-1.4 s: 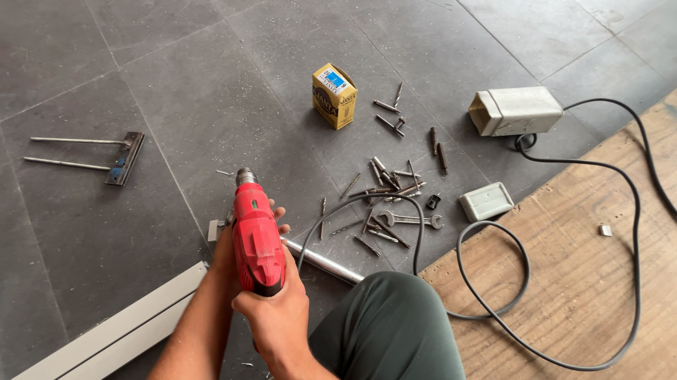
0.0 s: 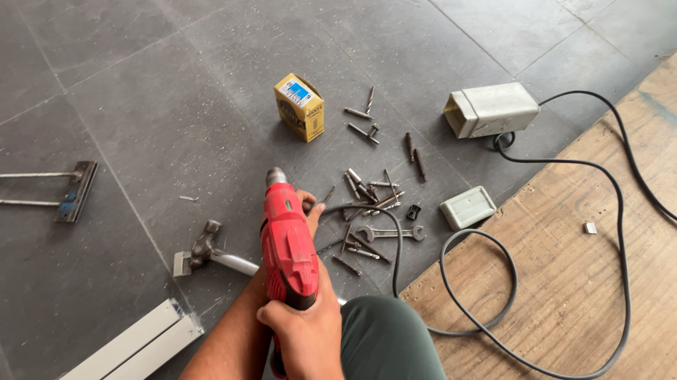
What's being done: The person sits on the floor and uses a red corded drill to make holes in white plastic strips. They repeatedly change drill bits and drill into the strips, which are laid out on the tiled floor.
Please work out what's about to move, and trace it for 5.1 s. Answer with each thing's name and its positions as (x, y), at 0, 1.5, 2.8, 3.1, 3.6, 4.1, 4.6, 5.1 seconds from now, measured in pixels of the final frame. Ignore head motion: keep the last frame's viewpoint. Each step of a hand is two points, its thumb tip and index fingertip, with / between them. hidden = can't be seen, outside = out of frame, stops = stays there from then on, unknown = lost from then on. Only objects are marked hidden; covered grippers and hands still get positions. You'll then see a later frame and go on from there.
red corded drill: (289, 239) (282, 240) (345, 237) (255, 284) outside outside outside outside
thin twist drill bit: (326, 197) (319, 200) hidden (5, 276) hidden outside outside outside
left hand: (322, 205)/(312, 202) (310, 206)/(307, 198) (385, 158)/(386, 149) (88, 234)/(105, 230) outside outside outside outside
right hand: (267, 312)/(289, 252) (260, 304)/(275, 260) (351, 287)/(372, 233) (269, 367)/(289, 278) outside outside outside outside

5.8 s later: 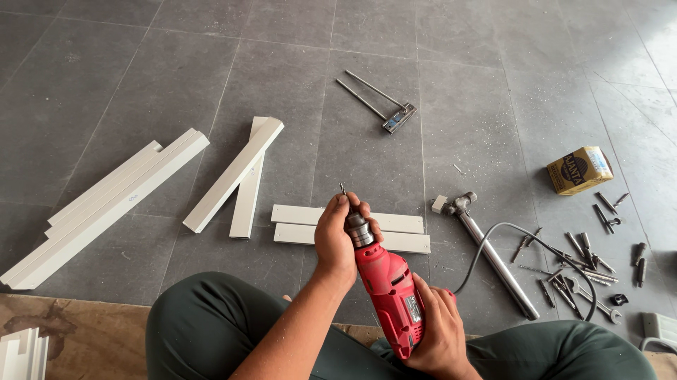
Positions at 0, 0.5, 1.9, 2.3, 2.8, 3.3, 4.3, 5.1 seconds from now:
red corded drill: (389, 289) (399, 286) (392, 285) (385, 274) (387, 277) (388, 272) (384, 274) (382, 274)
thin twist drill bit: (345, 194) (359, 196) (344, 199) (341, 196) (340, 195) (339, 194) (346, 190) (341, 192)
left hand: (343, 197)/(354, 204) (404, 219)/(397, 229) (383, 223)/(376, 233) (377, 214)/(369, 225) (377, 217)/(371, 225) (379, 210)/(375, 219) (344, 186)/(357, 197) (363, 194)/(364, 203)
right hand: (395, 324)/(419, 274) (394, 320)/(430, 275) (402, 317)/(421, 269) (403, 303)/(413, 258) (400, 308)/(413, 260) (404, 300)/(414, 261) (396, 304)/(417, 264) (394, 307)/(410, 265)

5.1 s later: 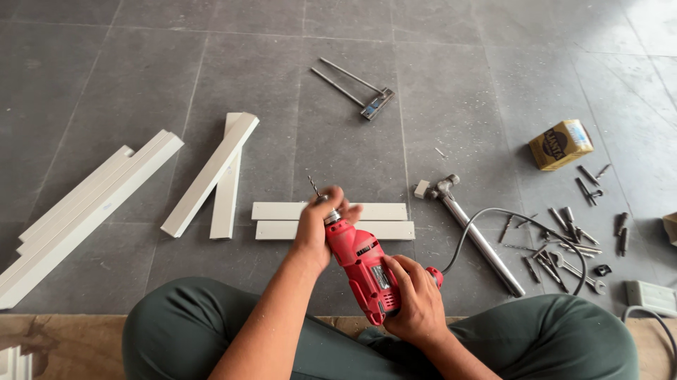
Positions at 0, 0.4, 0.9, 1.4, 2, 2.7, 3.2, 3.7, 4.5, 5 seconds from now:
left hand: (336, 186)/(338, 196) (345, 193)/(339, 212) (347, 203)/(342, 210) (347, 203)/(338, 212) (354, 196)/(347, 207) (312, 179)/(337, 198) (307, 175)/(328, 192) (306, 177)/(326, 194) (315, 183)/(331, 192) (310, 186)/(325, 194)

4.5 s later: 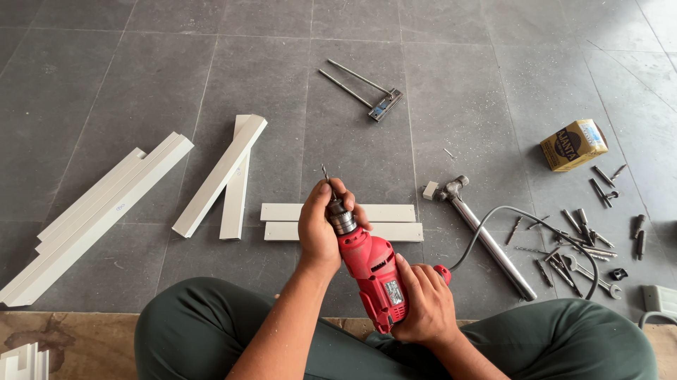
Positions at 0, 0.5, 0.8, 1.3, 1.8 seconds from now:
thin twist drill bit: (328, 178) (317, 184) (321, 185) (310, 175) (306, 166)
left hand: (323, 185)/(339, 194) (318, 188)/(333, 196) (315, 182)/(330, 187) (310, 176)/(318, 178) (303, 163)/(317, 167)

